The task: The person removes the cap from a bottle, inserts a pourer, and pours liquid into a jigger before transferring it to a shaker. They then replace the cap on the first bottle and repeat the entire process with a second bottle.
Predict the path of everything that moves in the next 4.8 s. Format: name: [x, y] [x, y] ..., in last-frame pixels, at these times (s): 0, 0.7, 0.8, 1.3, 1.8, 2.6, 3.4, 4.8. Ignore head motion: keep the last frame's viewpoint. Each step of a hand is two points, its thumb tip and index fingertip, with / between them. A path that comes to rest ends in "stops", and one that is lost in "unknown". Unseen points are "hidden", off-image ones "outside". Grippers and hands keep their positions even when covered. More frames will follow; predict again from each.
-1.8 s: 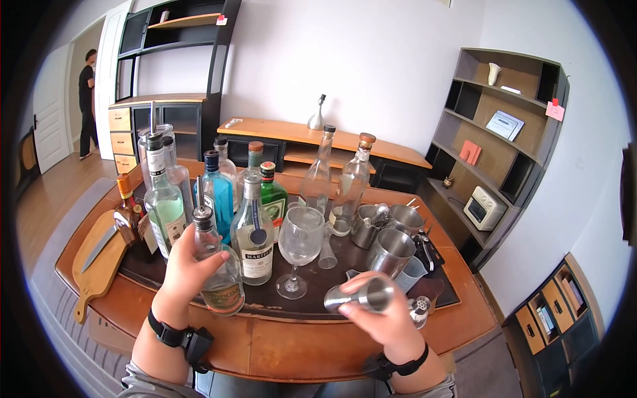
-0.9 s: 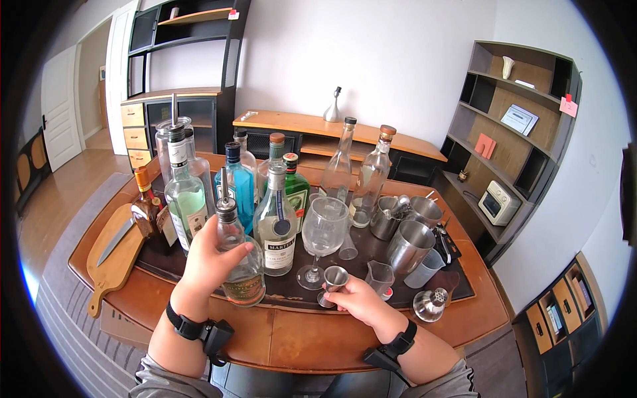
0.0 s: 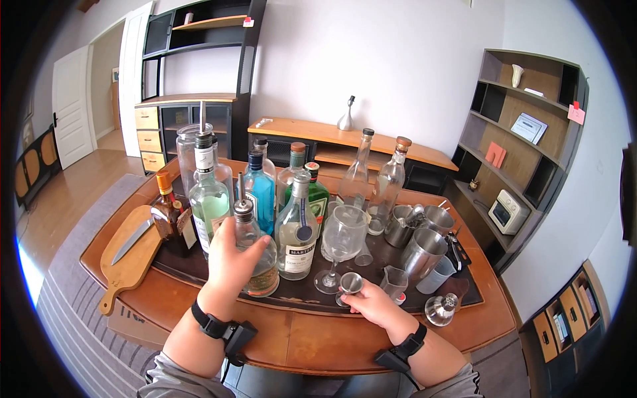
left hand: [266, 240]/[243, 229] [268, 238]/[251, 216] [267, 238]/[248, 213] [264, 241]/[240, 205] [265, 241]/[242, 206] [262, 237]/[241, 202] [263, 240]/[263, 218] [265, 243]/[264, 218]

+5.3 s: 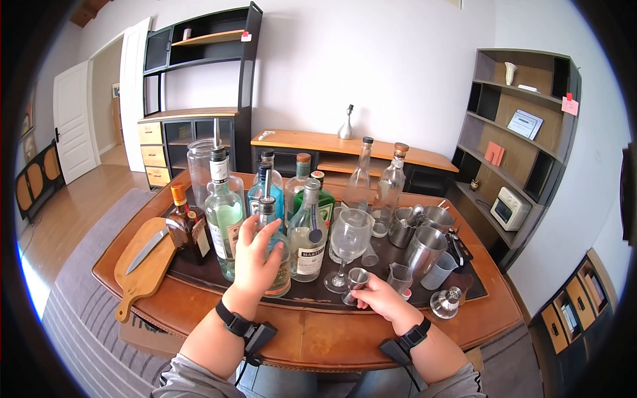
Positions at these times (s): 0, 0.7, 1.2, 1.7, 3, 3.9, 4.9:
clear bottle with orange-green label and pourer: [276, 259] [276, 257] [275, 257] [271, 257] [267, 236] stops
clear bottle with gray-green neck: [297, 190] [297, 190] [297, 190] [297, 190] [297, 190] [295, 188] [294, 107]
brown-topped cork stopper: [304, 157] [304, 157] [304, 157] [304, 157] [295, 157] hidden [318, 48]
right hand: [352, 292]/[348, 282] [352, 291]/[351, 282] [353, 290]/[353, 275] [359, 289]/[361, 265] [292, 166]/[294, 153] [302, 166]/[307, 162] [314, 47]/[318, 47]

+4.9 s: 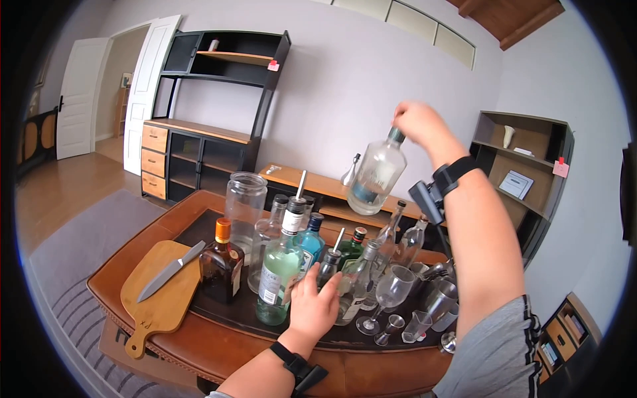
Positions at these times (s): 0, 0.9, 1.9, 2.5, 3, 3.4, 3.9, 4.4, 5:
clear bottle with gray-green neck: [377, 176] [386, 341] [384, 340] [359, 347] [364, 351] [356, 351] [359, 348] [359, 346] [360, 341]
brown-topped cork stopper: [399, 123] [431, 310] [417, 298] [393, 298] [400, 306] [397, 304] hidden hidden [404, 295]
left hand: [335, 294]/[339, 275] [340, 297]/[341, 275] [381, 348]/[375, 301] [375, 346]/[365, 304] [377, 350]/[372, 306] [365, 347]/[371, 312] [365, 347]/[372, 308] stops
right hand: [398, 122]/[397, 121] [416, 319]/[419, 302] [407, 307]/[415, 301] [384, 294]/[395, 297] [391, 306]/[401, 302] [386, 303]/[400, 302] [386, 299]/[398, 300] [393, 294]/[403, 297] [392, 291]/[399, 293]

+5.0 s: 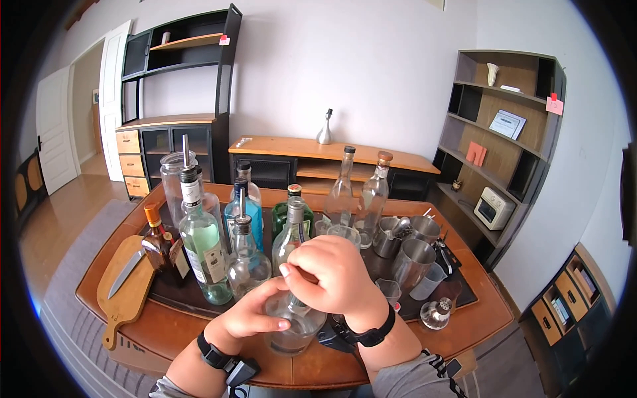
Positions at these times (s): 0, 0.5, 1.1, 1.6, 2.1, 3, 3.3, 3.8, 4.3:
brown-topped cork stopper: [307, 274] [311, 267] [410, 270] [350, 308] [315, 326] [326, 295] stops
metal pourer with black base: hidden hidden hidden hidden hidden hidden hidden [444, 239] [462, 232]
right hand: [286, 268]/[297, 271] [287, 262]/[298, 265] [411, 248]/[409, 253] [329, 333]/[324, 329] [317, 320]/[303, 313] [456, 241]/[450, 238] [443, 246]/[439, 242] [445, 247]/[442, 240] [461, 238]/[460, 230]

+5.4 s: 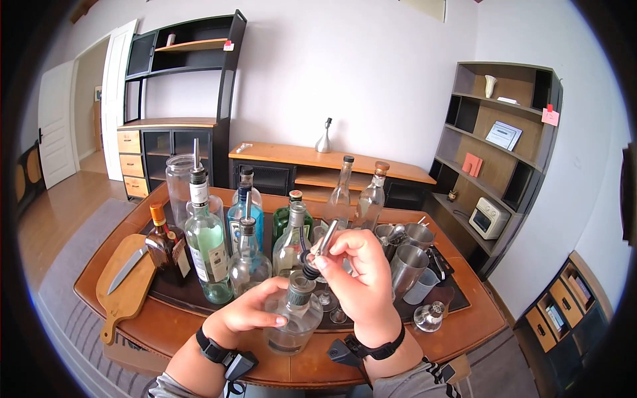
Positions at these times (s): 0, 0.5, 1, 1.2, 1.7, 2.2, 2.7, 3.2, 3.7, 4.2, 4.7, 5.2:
metal pourer with black base: [320, 252] [310, 269] [296, 262] [293, 264] [286, 267] [278, 270] [288, 271] stops
translucent plastic jigger: [352, 266] [352, 266] [352, 266] [352, 266] [352, 266] [352, 266] [352, 266] [351, 271] [351, 265] [351, 259] [363, 248] [376, 255]
left hand: [284, 324]/[298, 287] [285, 324]/[298, 286] [279, 323]/[293, 277] [277, 326]/[291, 281] [268, 323]/[285, 281] [272, 322]/[293, 282] [279, 325]/[300, 283] [279, 325]/[297, 282] unknown
right hand: [316, 263]/[324, 249] [302, 271]/[300, 267] [282, 271]/[270, 272] [281, 278]/[268, 280] [281, 277]/[263, 281] [334, 272]/[322, 254] [364, 255]/[364, 255] [347, 266]/[345, 268] [336, 269]/[332, 271] [349, 259]/[347, 260] [374, 248]/[372, 250] [405, 249]/[403, 230]

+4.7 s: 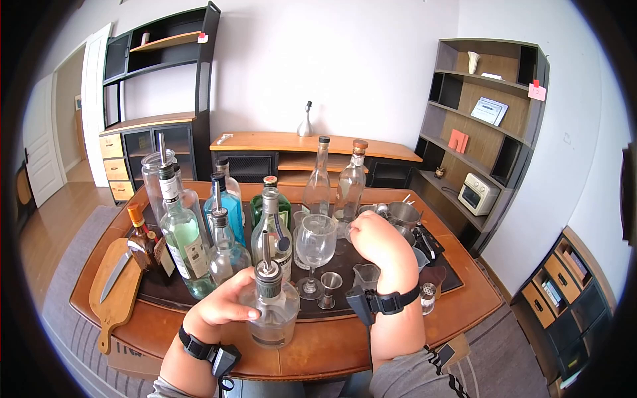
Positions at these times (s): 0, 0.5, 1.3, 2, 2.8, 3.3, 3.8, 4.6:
clear bottle with gray-green neck: [272, 313] [272, 313] [267, 312] [268, 317] [280, 312] [224, 313] [178, 288] [167, 259]
metal pourer with black base: [268, 261] [267, 260] [280, 261] [279, 258] [282, 256] [264, 289] [279, 293] [278, 281]
translucent plastic jigger: [344, 232] [354, 239] [301, 346] [365, 270] [315, 288] [307, 298] [309, 304] [311, 304]
left hand: [256, 320]/[273, 271] [256, 319]/[272, 272] [262, 318]/[275, 278] [261, 321]/[274, 265] [290, 339]/[246, 265] [236, 333]/[225, 306] [191, 310]/[226, 298] [192, 277]/[224, 279]
right hand: [355, 231]/[353, 233] [383, 232]/[379, 210] [291, 354]/[296, 336] [363, 290]/[381, 271] [311, 306]/[310, 277] [307, 317]/[304, 289] [307, 322]/[303, 293] [311, 321]/[304, 294]

